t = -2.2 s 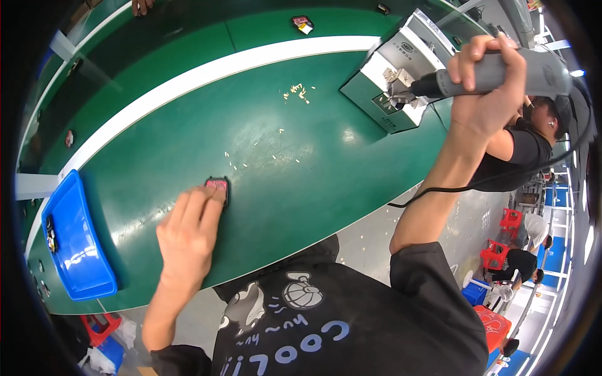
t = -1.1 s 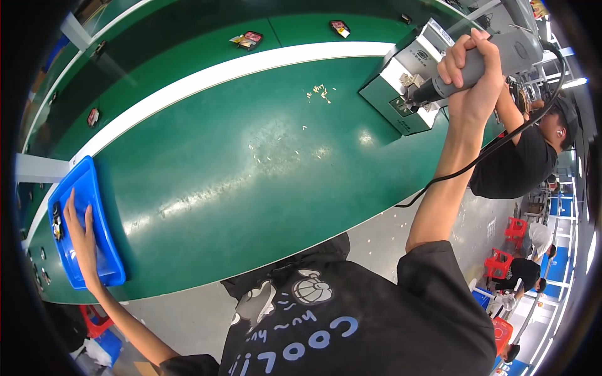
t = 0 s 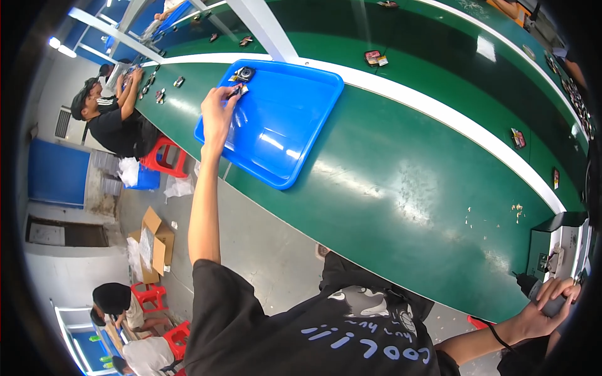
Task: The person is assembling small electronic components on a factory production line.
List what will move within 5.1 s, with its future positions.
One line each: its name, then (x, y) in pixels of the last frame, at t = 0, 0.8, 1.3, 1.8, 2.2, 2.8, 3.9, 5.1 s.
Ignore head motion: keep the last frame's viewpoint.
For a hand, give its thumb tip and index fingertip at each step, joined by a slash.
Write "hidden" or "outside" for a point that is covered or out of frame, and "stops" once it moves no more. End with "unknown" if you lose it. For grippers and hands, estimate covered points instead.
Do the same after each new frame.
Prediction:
gray electric screwdriver: (550, 301) (528, 321) (513, 314) (509, 293) (508, 284) (509, 286) hidden (529, 297)
black watch case with red circuit board: (236, 91) (444, 242) (446, 248) (441, 249) (440, 249) (441, 249) (520, 146) hidden
black watch case with red circuit board: (375, 58) (375, 58) (375, 58) (375, 58) (375, 58) (375, 58) hidden (443, 233)
left hand: (238, 96)/(233, 89) (415, 252)/(431, 243) (423, 252)/(435, 248) (423, 252)/(431, 249) (424, 256)/(429, 250) (426, 257)/(428, 251) (486, 118)/(494, 114) (414, 242)/(439, 242)

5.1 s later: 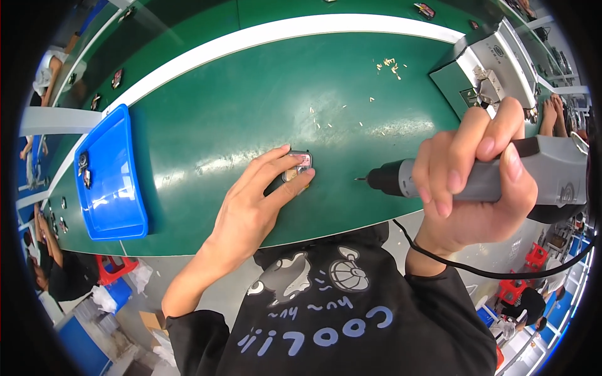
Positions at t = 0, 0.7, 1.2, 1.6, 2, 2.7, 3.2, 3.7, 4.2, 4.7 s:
gray electric screwdriver: (480, 177) (421, 149) (396, 151) (411, 164) (562, 114) (508, 83) (470, 121) (490, 150) (491, 154) (398, 133)
black watch case with red circuit board: (297, 164) (299, 163) (296, 164) (298, 163) (286, 77) (280, 3) stops
black watch case with red circuit board: (87, 178) (87, 178) (87, 178) (87, 178) (87, 178) (92, 183) (94, 185) (181, 160) (293, 153) (300, 156)
left hand: (285, 192)/(308, 174) (293, 185)/(302, 171) (298, 181)/(293, 180) (296, 184)/(294, 183) (257, 96)/(275, 75) (94, 191)/(87, 181) (98, 180)/(86, 177) (198, 177)/(175, 144) (289, 179)/(297, 152) (296, 171)/(299, 161)
right hand: (519, 155)/(494, 151) (448, 114)/(416, 115) (394, 121)/(380, 126) (355, 143)/(375, 138) unknown

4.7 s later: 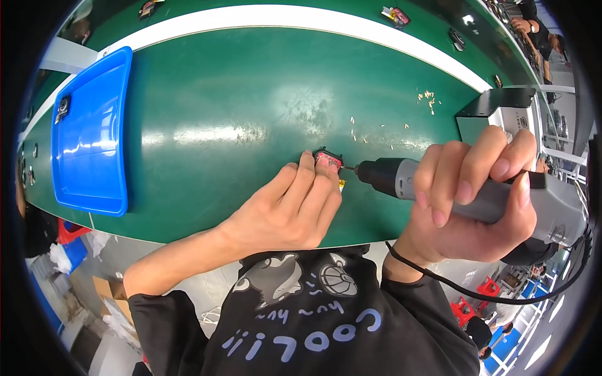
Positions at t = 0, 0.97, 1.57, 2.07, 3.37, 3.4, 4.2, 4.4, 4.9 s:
gray electric screwdriver: (470, 193) (460, 190) (458, 195) (461, 195) (443, 200) (442, 200) (450, 209) (481, 233) (530, 238)
black watch case with red circuit board: (327, 163) (328, 163) (327, 162) (328, 163) (317, 165) (316, 165) (319, 160) (333, 126) (393, 3)
black watch case with red circuit board: (148, 8) (148, 8) (148, 8) (148, 8) (148, 8) (148, 8) (148, 8) (148, 8) outside
left hand: (317, 176)/(323, 167) (313, 183)/(323, 170) (314, 183)/(325, 171) (313, 182)/(326, 170) (301, 190)/(319, 173) (301, 191)/(318, 173) (300, 190)/(318, 170) (321, 149)/(345, 128) outside
right hand: (529, 190)/(505, 173) (485, 169)/(465, 159) (482, 179)/(465, 169) (481, 169)/(464, 165) (459, 181)/(446, 168) (460, 179)/(448, 166) (484, 211)/(472, 187) (521, 251)/(511, 219) (549, 243)/(545, 230)

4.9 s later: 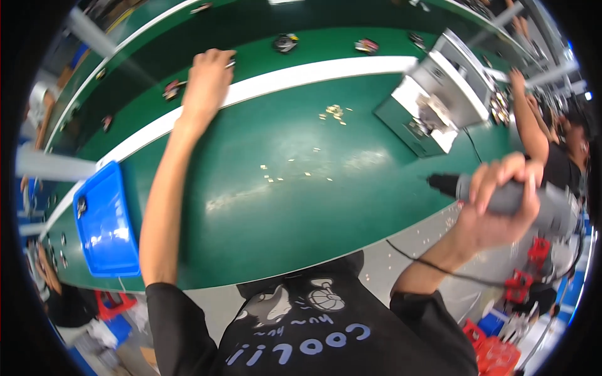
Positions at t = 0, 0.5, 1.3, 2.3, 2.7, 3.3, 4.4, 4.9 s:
gray electric screwdriver: (503, 197) (506, 102) (493, 106) (320, 204) (310, 204) (295, 202) (529, 128) (505, 99)
black watch case with red circuit board: (227, 62) (232, 160) (249, 177) (247, 199) (246, 199) (243, 201) (291, 37) (291, 37)
black watch case with red circuit board: (173, 89) (173, 89) (173, 89) hidden hidden hidden (251, 54) (207, 184)
left hand: (231, 67)/(234, 51) (219, 179)/(227, 155) (240, 191)/(247, 174) (266, 223)/(269, 211) (267, 221)/(269, 209) (270, 224)/(266, 218) (255, 64)/(255, 52) (208, 195)/(208, 174)
right hand: (535, 190)/(522, 178) (509, 71)/(498, 79) (492, 70)/(482, 79) (350, 184)/(331, 175) (329, 192)/(318, 182) (277, 187)/(289, 177) (550, 106)/(534, 99) (508, 67)/(499, 78)

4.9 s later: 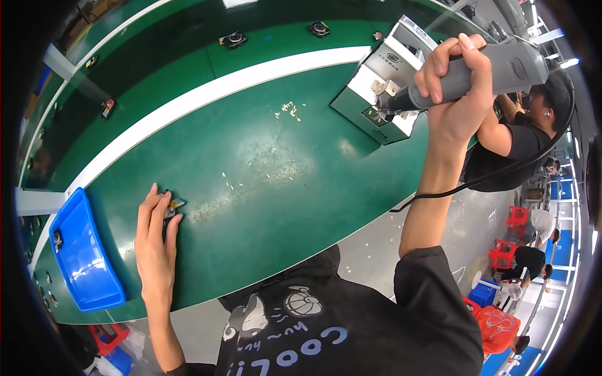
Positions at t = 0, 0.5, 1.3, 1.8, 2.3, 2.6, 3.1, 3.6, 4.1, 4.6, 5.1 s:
gray electric screwdriver: (466, 77) (464, 72) (294, 210) (280, 208) (270, 207) (310, 186) (465, 80) (465, 88) (515, 80) (475, 83) (441, 109)
black watch case with red circuit board: (170, 206) (189, 208) (228, 215) (230, 215) (229, 213) (230, 212) (283, 50) stops
black watch case with red circuit board: (107, 108) (107, 108) (107, 108) (107, 108) (107, 108) (107, 108) (133, 84) (149, 72) (198, 223) (215, 241) (224, 222)
left hand: (172, 218)/(168, 196) (184, 224)/(189, 207) (235, 227)/(234, 225) (237, 224)/(235, 224) (234, 234)/(233, 232) (233, 237)/(236, 227) (187, 71)/(185, 46) (149, 75)/(154, 64) (199, 233)/(200, 200) (218, 258)/(217, 233) (221, 247)/(226, 225)
right hand: (467, 44)/(457, 57) (459, 39)/(450, 53) (318, 176)/(295, 180) (283, 177)/(269, 180) (235, 193)/(257, 190) (253, 193)/(278, 178) (478, 51)/(460, 56) (467, 59)/(450, 71) (530, 67)/(522, 67) (484, 48)/(463, 52) (449, 68)/(427, 79)

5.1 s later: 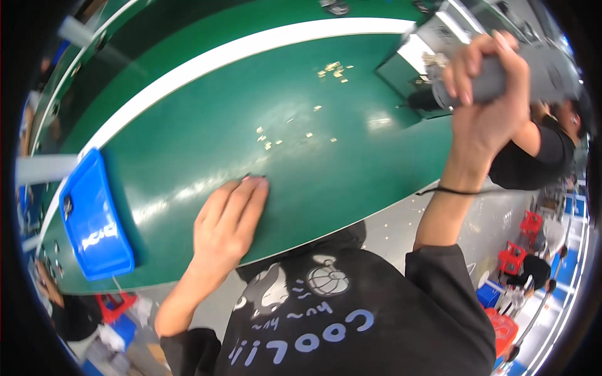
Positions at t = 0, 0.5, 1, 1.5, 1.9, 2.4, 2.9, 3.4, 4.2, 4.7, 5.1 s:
gray electric screwdriver: (494, 80) (370, 185) (367, 180) (392, 169) (391, 154) (395, 172) (340, 180) (421, 184) (463, 186) (460, 182) (504, 146)
black watch case with red circuit board: (254, 182) (259, 192) (256, 194) (172, 203) (142, 232) (60, 260) (57, 280) (57, 280) hidden hidden hidden
black watch case with red circuit board: hidden hidden hidden hidden (36, 216) (36, 216) (36, 216) (54, 211) (238, 178) (257, 170) (270, 164)
left hand: (248, 211)/(255, 186) (267, 207)/(268, 195) (264, 208)/(267, 199) (208, 213)/(195, 181) (171, 229)/(163, 211) (64, 253)/(54, 259) (81, 200)/(70, 197) (74, 213)/(69, 206) (245, 158)/(254, 116) (261, 194)/(266, 161) (256, 196)/(261, 175)
right hand: (501, 42)/(481, 49) (404, 156)/(374, 157) (423, 161)/(386, 153) (443, 141)/(421, 139) (421, 125)/(408, 128) (447, 135)/(413, 135) (384, 130)/(363, 131) (457, 147)/(441, 150) (488, 169)/(474, 170) (486, 163)/(473, 164) (543, 134)/(526, 128)

